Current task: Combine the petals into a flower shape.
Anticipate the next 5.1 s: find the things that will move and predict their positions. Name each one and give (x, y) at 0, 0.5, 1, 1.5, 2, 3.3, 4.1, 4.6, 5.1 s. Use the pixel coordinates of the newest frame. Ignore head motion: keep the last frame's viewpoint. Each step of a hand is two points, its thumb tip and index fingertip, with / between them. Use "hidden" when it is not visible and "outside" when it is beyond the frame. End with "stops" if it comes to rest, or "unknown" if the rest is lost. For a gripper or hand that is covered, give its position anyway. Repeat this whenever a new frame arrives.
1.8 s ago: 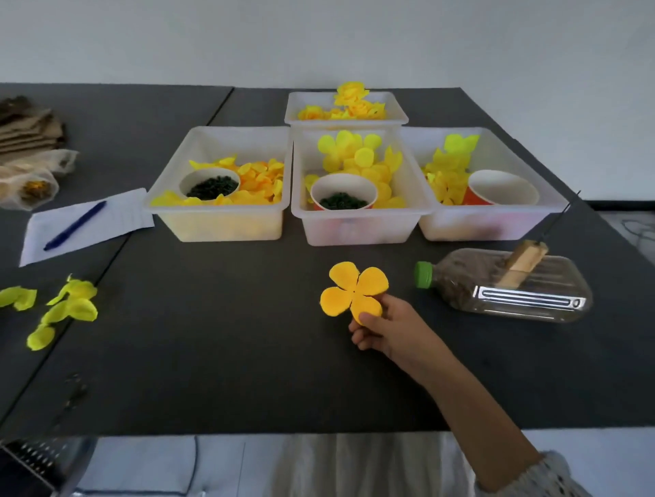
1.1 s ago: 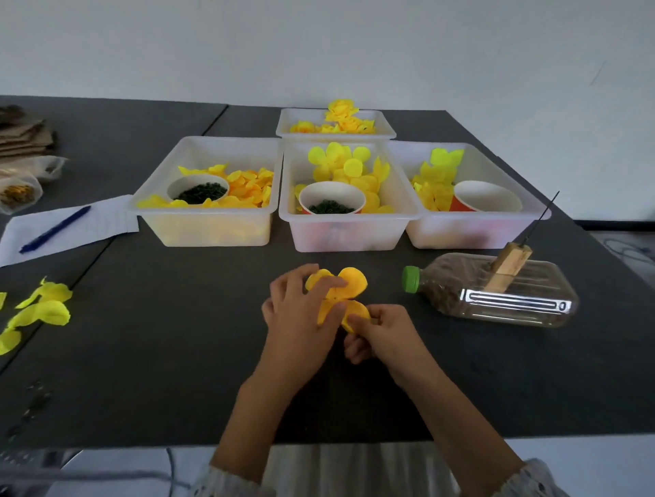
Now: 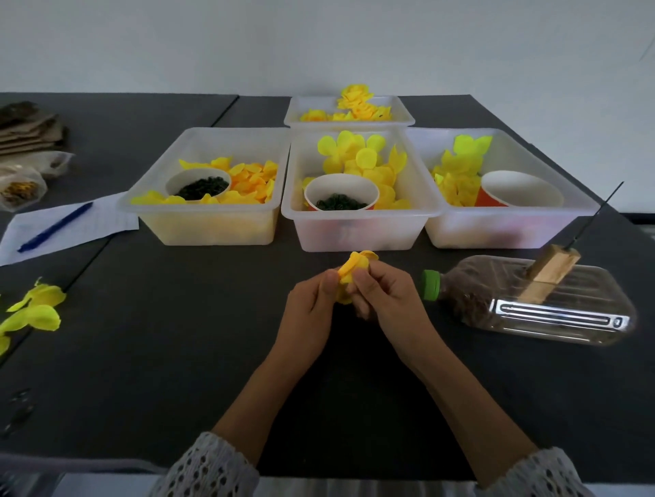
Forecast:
stack of yellow-orange fabric petals: (353, 273) (336, 274) (300, 260) (323, 271) (328, 275) (335, 265) (315, 262) (304, 258) (322, 262)
yellow four-lobed fabric petal: hidden hidden (375, 263) (379, 147) (400, 152) hidden hidden hidden hidden
yellow four-lobed fabric petal: hidden hidden hidden hidden hidden hidden hidden (360, 229) (406, 138)
left hand: (333, 268)/(357, 298) (322, 262)/(344, 286) (286, 260)/(299, 258) (297, 258)/(311, 293) (305, 260)/(311, 298) (325, 269)/(334, 290) (310, 260)/(310, 273) (289, 259)/(297, 263) (300, 258)/(306, 262)
right hand: (356, 266)/(350, 291) (361, 266)/(355, 289) (406, 264)/(394, 264) (408, 134)/(394, 144) (425, 155)/(441, 136) (309, 260)/(338, 285) (312, 241)/(338, 269) (371, 225)/(360, 247) (411, 134)/(421, 149)

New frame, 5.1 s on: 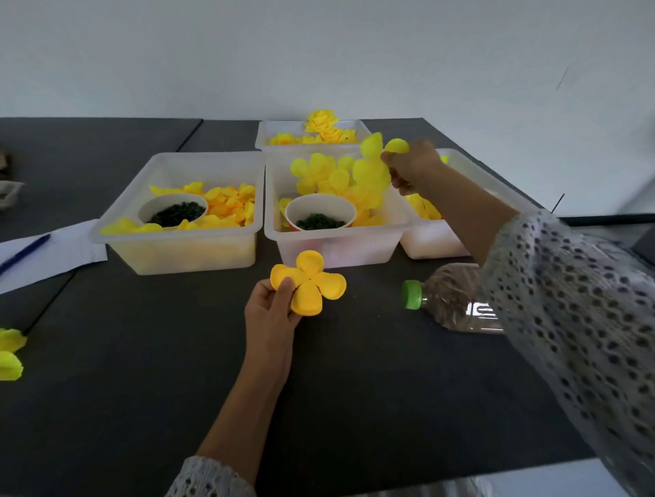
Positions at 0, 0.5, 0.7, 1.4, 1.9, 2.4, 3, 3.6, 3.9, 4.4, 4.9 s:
stack of yellow-orange fabric petals: (309, 280) (320, 282) (324, 294) (329, 299) (347, 296) (344, 310) (343, 299) (350, 298) (357, 314) (353, 322) (356, 302)
yellow four-lobed fabric petal: (378, 160) (373, 193) (373, 193) (373, 193) (373, 193) (373, 193) (373, 193) hidden hidden hidden hidden
left hand: (287, 278)/(293, 281) (298, 279)/(308, 280) (301, 281)/(311, 283) (318, 297)/(322, 285) (347, 301)/(363, 280) (349, 305)/(359, 290) (221, 181)/(236, 170) (340, 201)/(355, 197) (370, 307)/(374, 289) (296, 157)/(297, 170) (346, 207)/(354, 201)
right hand: (381, 157)/(392, 169) (333, 248)/(346, 267) (338, 307)/(335, 310) (335, 319)/(332, 321) (349, 307)/(344, 321) (351, 290)/(349, 319) (358, 306)/(347, 316) (367, 298)/(354, 314) (370, 290)/(354, 315) (377, 289)/(361, 321) (375, 299)/(362, 310)

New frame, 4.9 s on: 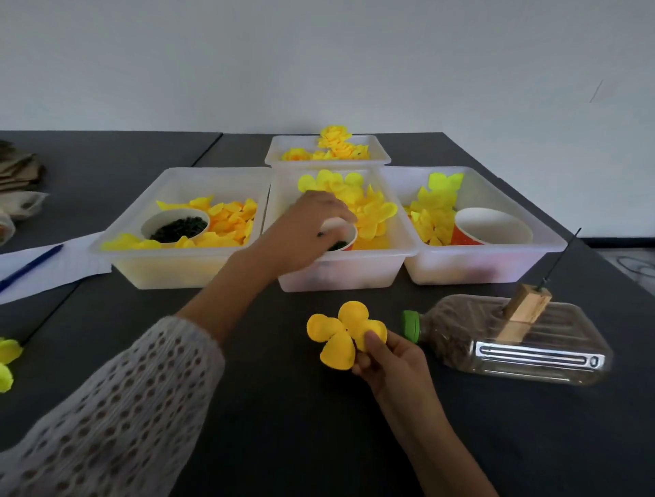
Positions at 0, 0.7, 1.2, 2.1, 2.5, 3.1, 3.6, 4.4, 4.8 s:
stack of yellow-orange fabric petals: (347, 332) (350, 361) (349, 355) (353, 344) (351, 357) (344, 352) (341, 350) stops
left hand: (343, 229)/(353, 223) (360, 341)/(366, 336) (347, 347)/(349, 346) (338, 326)/(347, 325) (346, 334)/(345, 335) (233, 232)/(233, 240) (327, 177)/(327, 176) (354, 332)/(352, 331) (302, 177)/(295, 184)
right hand: (367, 331)/(354, 341) (363, 323)/(345, 342) (338, 339)/(347, 355) (359, 325)/(354, 340) (364, 328)/(353, 349) (369, 330)/(363, 352) (353, 336)/(365, 359) (368, 325)/(362, 358) (376, 325)/(367, 354)

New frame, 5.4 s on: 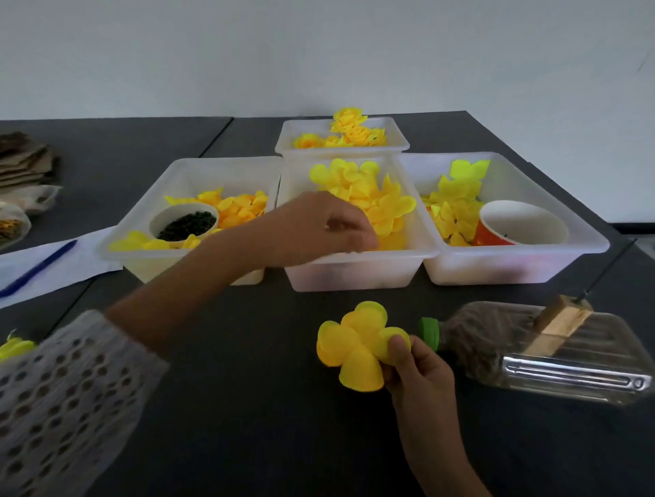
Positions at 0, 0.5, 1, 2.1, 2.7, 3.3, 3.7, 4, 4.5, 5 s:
stack of yellow-orange fabric petals: (362, 343) (366, 365) (347, 359) (330, 368) (350, 364) (335, 353) (348, 294) (334, 190) (297, 100) (304, 90)
left hand: (372, 241)/(378, 242) (350, 251)/(326, 254) (324, 176)/(319, 170) (344, 354)/(368, 310) (374, 343)/(375, 340) (335, 153)/(328, 149) (332, 174)/(333, 142) (301, 148)/(347, 172) (300, 86)/(318, 82) (303, 76)/(367, 88)
right hand: (392, 337)/(375, 351) (402, 339)/(374, 346) (368, 356)/(375, 331) (345, 362)/(335, 376) (376, 337)/(350, 369) (352, 344)/(348, 364) (367, 276)/(356, 298) (363, 162)/(337, 182) (301, 112)/(323, 67) (277, 106)/(273, 62)

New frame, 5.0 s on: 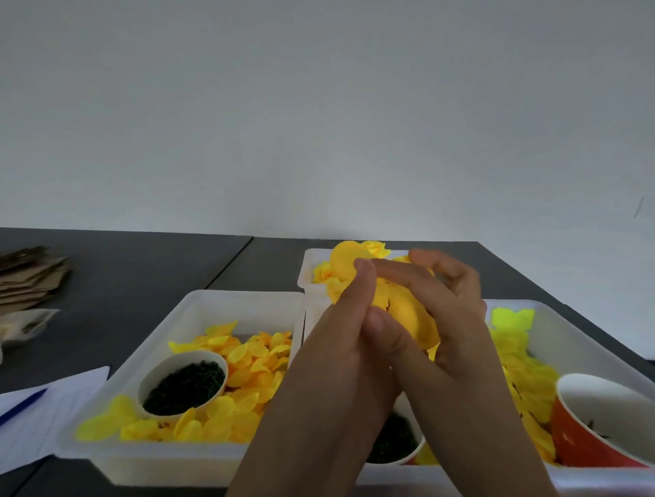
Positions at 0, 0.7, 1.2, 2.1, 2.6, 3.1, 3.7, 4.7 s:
stack of yellow-orange fabric petals: (384, 294) (401, 300) (415, 327) (352, 309) (355, 338) (382, 338) (370, 319) (406, 318)
yellow four-lobed fabric petal: hidden hidden hidden (488, 320) (455, 356) (424, 401) stops
left hand: (384, 280)/(447, 279) (356, 273)/(416, 288) (404, 310)/(436, 319) (321, 307)/(349, 326) (338, 312)/(345, 331) (370, 310)/(374, 331) (330, 291)/(374, 283) (421, 345)/(400, 289)
right hand: (359, 331)/(349, 267) (378, 292)/(380, 303) (434, 278)/(417, 316) (442, 323)/(454, 308) (468, 318)/(455, 326) (404, 314)/(380, 298) (399, 310)/(402, 285) (435, 284)/(439, 316)

